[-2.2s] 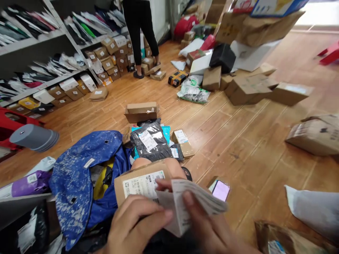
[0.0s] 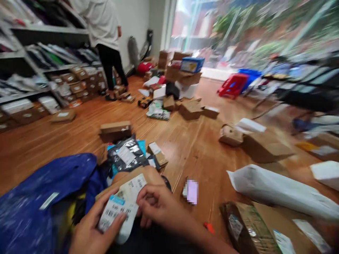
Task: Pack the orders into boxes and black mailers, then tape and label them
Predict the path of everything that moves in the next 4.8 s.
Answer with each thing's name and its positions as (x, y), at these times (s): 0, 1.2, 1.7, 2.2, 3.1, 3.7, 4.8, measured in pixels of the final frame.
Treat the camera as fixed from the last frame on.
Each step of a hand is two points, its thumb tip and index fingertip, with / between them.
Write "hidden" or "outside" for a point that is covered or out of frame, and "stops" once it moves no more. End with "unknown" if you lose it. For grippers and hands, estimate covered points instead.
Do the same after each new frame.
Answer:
small brown cardboard box: (127, 189) (127, 189) (127, 189) (127, 189) (130, 196) stops
white shipping label with blue stripe: (118, 216) (125, 225) (129, 232) (129, 203) (129, 201) stops
white label backing paper: hidden hidden (154, 214) (179, 208) hidden hidden hidden
left hand: (123, 213)/(118, 191) (131, 226)/(138, 208) (100, 234)/(99, 235) (103, 199)/(97, 199) (108, 200)/(101, 199) (108, 201)/(101, 200) (111, 200)/(105, 199)
right hand: (129, 208)/(135, 206) (133, 221)/(136, 225) (166, 208)/(165, 215) (186, 179)/(190, 183) (157, 205)/(155, 204) (157, 204)/(154, 203) (156, 204)/(150, 197)

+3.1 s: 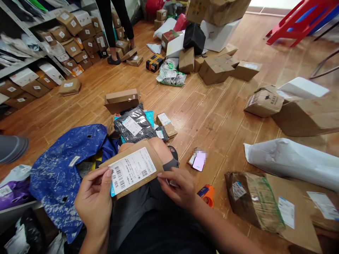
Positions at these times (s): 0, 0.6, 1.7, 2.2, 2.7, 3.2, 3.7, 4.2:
small brown cardboard box: (132, 168) (132, 168) (132, 168) (130, 169) (125, 171) (129, 162) (168, 109) (171, 119)
white shipping label with blue stripe: (132, 171) (132, 171) (131, 170) (132, 168) (132, 167) (128, 151) hidden hidden
white label backing paper: hidden hidden hidden hidden hidden (174, 168) (197, 157) (188, 139)
left hand: (110, 170)/(105, 168) (111, 171)/(105, 169) (113, 170)/(108, 168) (118, 170)/(113, 167) (148, 191)/(138, 166) (120, 173)/(111, 148) (158, 107)/(159, 112) (174, 125)/(172, 127)
right hand: (160, 177)/(158, 177) (160, 176)/(157, 176) (159, 175)/(152, 170) (159, 176)/(153, 170) (159, 176)/(152, 171) (162, 167)/(164, 145) (204, 137)/(194, 139) (198, 134)/(194, 138)

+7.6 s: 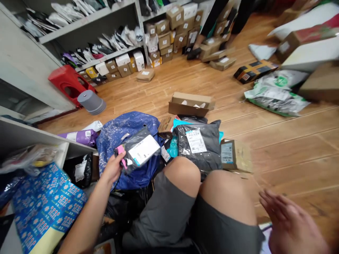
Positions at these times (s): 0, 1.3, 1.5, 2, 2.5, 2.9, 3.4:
torn black labeled parcel with pink contents: (139, 150) (215, 200) (215, 202) (213, 183) (214, 192) (229, 228) (227, 219)
left hand: (127, 150)/(128, 149) (181, 193)/(178, 186) (188, 198)/(182, 186) (206, 206)/(193, 198) (202, 204)/(191, 176) (211, 236)/(213, 222) outside/(212, 236)

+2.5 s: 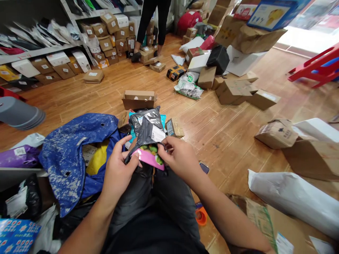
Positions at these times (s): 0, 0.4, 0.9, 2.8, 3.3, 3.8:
torn black labeled parcel with pink contents: (149, 143) (154, 155) (154, 153) (149, 145) (146, 144) (157, 144)
left hand: (141, 151)/(135, 140) (143, 162)/(145, 155) (157, 192)/(150, 167) unknown
right hand: (159, 147)/(162, 152) (163, 140)/(166, 144) (155, 148)/(160, 150) (148, 157)/(147, 155) (143, 156)/(145, 152) (172, 165)/(157, 159)

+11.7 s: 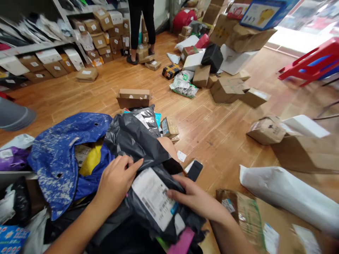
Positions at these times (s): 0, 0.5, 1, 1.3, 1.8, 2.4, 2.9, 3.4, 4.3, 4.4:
torn black labeled parcel with pink contents: (162, 205) (148, 163) (130, 139) hidden hidden hidden hidden hidden hidden hidden
plain black plastic mailer: (138, 143) (139, 131) (135, 139) (138, 141) (140, 149) (139, 139) (144, 143) (141, 148) (146, 154) (147, 156)
left hand: (133, 167)/(142, 160) (139, 154)/(150, 145) (127, 114)/(135, 109) (134, 154)/(138, 152) (153, 158)/(152, 135) (125, 124)/(127, 126) (125, 126)/(128, 129) (121, 122)/(126, 124) (130, 133)/(121, 126) (126, 145)/(117, 136)
right hand: (164, 190)/(160, 186) (154, 158)/(154, 144) (153, 152)/(169, 120) (159, 152)/(155, 141) unknown

